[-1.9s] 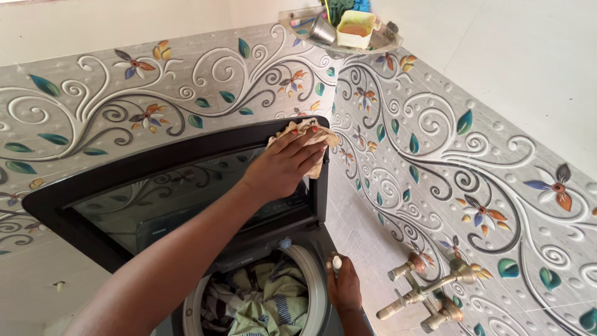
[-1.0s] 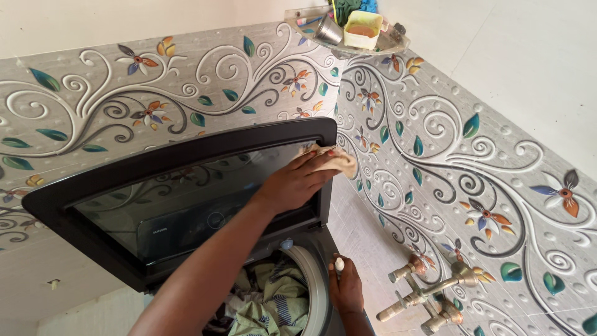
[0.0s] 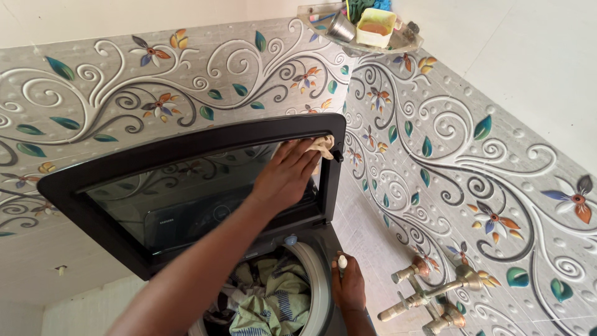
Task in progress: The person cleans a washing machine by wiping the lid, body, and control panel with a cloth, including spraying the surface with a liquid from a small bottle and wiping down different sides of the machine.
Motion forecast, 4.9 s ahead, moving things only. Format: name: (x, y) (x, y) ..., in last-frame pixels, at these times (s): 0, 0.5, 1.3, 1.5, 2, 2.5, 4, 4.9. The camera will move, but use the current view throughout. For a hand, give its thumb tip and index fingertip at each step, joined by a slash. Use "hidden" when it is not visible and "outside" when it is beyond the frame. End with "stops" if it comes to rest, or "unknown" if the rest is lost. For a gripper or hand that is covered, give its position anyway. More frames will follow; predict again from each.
beige cleaning cloth: (318, 147) (311, 178) (293, 154) (233, 169) (221, 170) (305, 160) (253, 184) (254, 183)
small white spray bottle: (341, 264) (343, 265) (346, 264) (345, 264) (346, 263) (349, 263) (352, 250) (348, 218)
left hand: (308, 173)/(316, 153) (308, 203)/(314, 185) (274, 179)/(283, 155) (214, 191)/(225, 167) (213, 197)/(222, 180) (306, 186)/(308, 167) (252, 202)/(257, 193) (252, 202)/(257, 191)
right hand: (336, 262)/(340, 255) (336, 262)/(341, 254) (338, 262)/(344, 257) (336, 263)/(343, 257) (339, 263)/(345, 254) (341, 262)/(346, 254) (361, 231)/(347, 250) (355, 197)/(345, 216)

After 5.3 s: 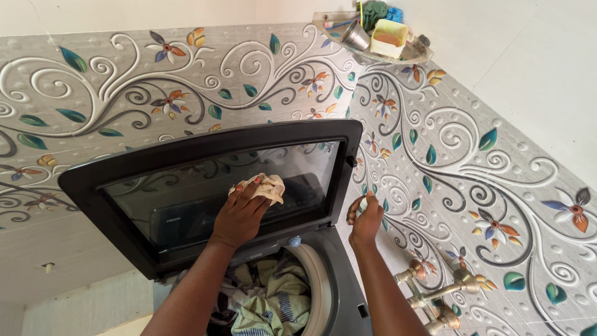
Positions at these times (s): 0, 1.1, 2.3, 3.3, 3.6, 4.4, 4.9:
beige cleaning cloth: (266, 189) (264, 188) (347, 183) (347, 173) (342, 194) (301, 227) (317, 222)
small white spray bottle: (361, 211) (343, 250) (354, 261) stops
left hand: (263, 207)/(268, 197) (263, 207)/(266, 197) (339, 206)/(347, 190) (335, 197)/(344, 181) (337, 214)/(342, 200) (292, 249)/(299, 237) (309, 242)/(316, 230)
right hand: (373, 191)/(359, 207) (346, 234)/(339, 253) (348, 255)/(349, 252) stops

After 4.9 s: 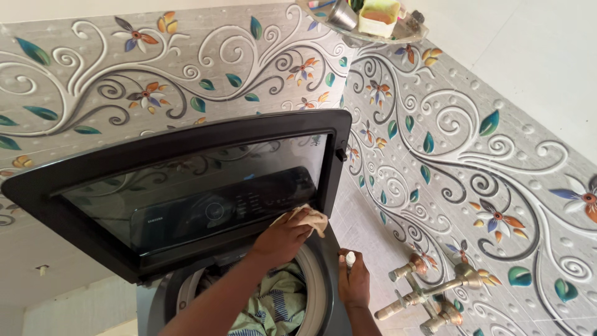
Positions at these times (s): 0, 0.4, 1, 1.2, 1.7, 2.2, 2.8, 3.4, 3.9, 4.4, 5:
beige cleaning cloth: (308, 219) (299, 186) (315, 180) (311, 201) (293, 217) (264, 226) (314, 230) (316, 234) (328, 250) (259, 309) (212, 334)
small white spray bottle: (350, 260) (349, 262) (350, 260) (349, 261) (350, 260) (347, 259) (349, 258) (348, 261) (352, 263) (360, 257) (319, 241)
left hand: (300, 241)/(307, 228) (292, 213)/(307, 192) (316, 201)/(321, 181) (312, 222)/(316, 203) (297, 237)/(302, 218) (266, 247)/(274, 230) (317, 250)/(319, 228) (323, 254)/(320, 233) (328, 272)/(333, 254) (256, 316)/(260, 301) outside/(214, 328)
right hand: (343, 255)/(343, 253) (341, 256)/(343, 254) (343, 255)/(344, 252) (343, 256)/(344, 253) (342, 256)/(343, 252) (341, 255)/(342, 252) (342, 254)/(343, 250) (341, 256)/(343, 253) (345, 258)/(348, 255) (350, 254)/(351, 256) (322, 226)/(315, 245)

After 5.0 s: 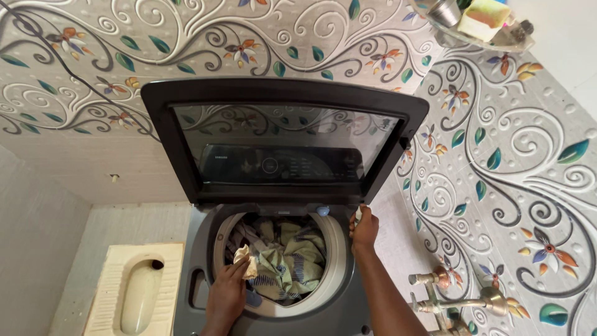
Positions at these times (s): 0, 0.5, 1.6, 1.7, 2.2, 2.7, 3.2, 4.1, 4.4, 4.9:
beige cleaning cloth: (245, 261) (246, 262) (241, 263) (241, 261) (250, 183) (266, 184) (334, 186) (268, 191) (312, 190) (346, 188)
small white spray bottle: (358, 216) (327, 218) (321, 225) (343, 236) (371, 244) (367, 240) stops
left hand: (242, 279)/(247, 258) (242, 278)/(248, 262) (239, 281)/(243, 263) (238, 279)/(242, 261) (246, 200)/(255, 185) (267, 205)/(274, 189) (332, 204)/(342, 188) (251, 206)/(270, 200) (291, 208)/(309, 200) (332, 208)/(346, 196)
right hand: (364, 204)/(353, 218) (330, 204)/(325, 223) (310, 228)/(315, 223) (332, 234)/(337, 228) (359, 242)/(366, 237) (360, 235)/(368, 229) stops

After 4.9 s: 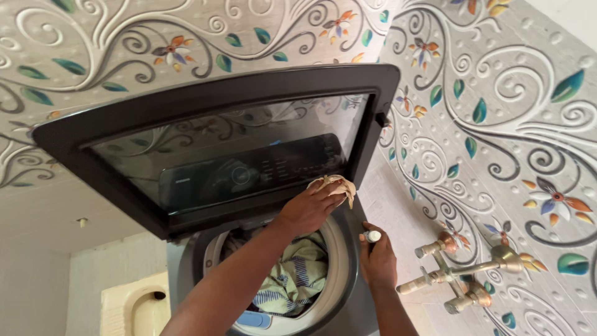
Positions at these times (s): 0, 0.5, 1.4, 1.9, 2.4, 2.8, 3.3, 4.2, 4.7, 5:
beige cleaning cloth: (337, 188) (248, 212) (340, 188) (258, 215) (232, 222) (317, 197) (306, 202) (193, 295) (198, 293) (198, 293)
small white spray bottle: (371, 237) (372, 240) (372, 239) (372, 243) (374, 243) (372, 242) (374, 243) (338, 239) (226, 248) (211, 246)
left hand: (327, 213)/(340, 196) (232, 236)/(252, 223) (330, 209)/(346, 192) (246, 237)/(261, 221) (229, 249)/(240, 232) (316, 221)/(327, 202) (304, 225)/(317, 209) (195, 321)/(201, 296) (203, 316)/(208, 295) (201, 317)/(206, 294)
right hand: (363, 234)/(369, 225) (362, 239)/(369, 229) (362, 237)/(368, 227) (361, 241)/(368, 232) (363, 242)/(370, 233) (363, 239)/(369, 230) (363, 241)/(369, 231) (329, 244)/(330, 236) (221, 230)/(224, 253) (205, 230)/(209, 252)

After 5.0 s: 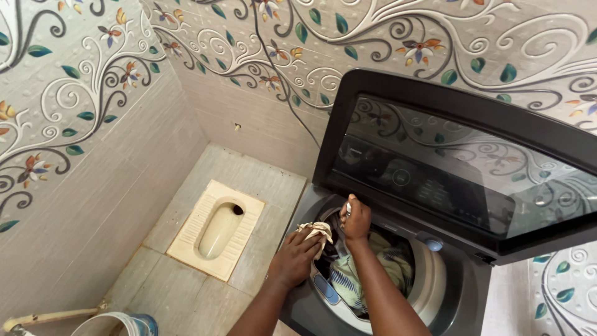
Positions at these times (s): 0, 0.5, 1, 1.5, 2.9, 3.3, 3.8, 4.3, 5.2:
beige cleaning cloth: (317, 235) (316, 234) (315, 234) (317, 235) (329, 185) (376, 201) (340, 186) (396, 217) (420, 226)
small white spray bottle: (349, 209) (349, 204) (337, 202) (371, 213) (470, 312) (466, 305) stops
left hand: (310, 254)/(322, 240) (310, 252)/(320, 241) (310, 252)/(320, 241) (309, 251)/(320, 240) (326, 208)/(338, 191) (372, 220)/(384, 203) (337, 209)/(348, 188) (378, 232)/(398, 227) (391, 235)/(417, 232)
right hand: (354, 194)/(343, 213) (355, 188)/(346, 209) (342, 186)/(336, 208) (386, 201)/(364, 215) (457, 303)/(465, 302) (452, 298)/(467, 301) stops

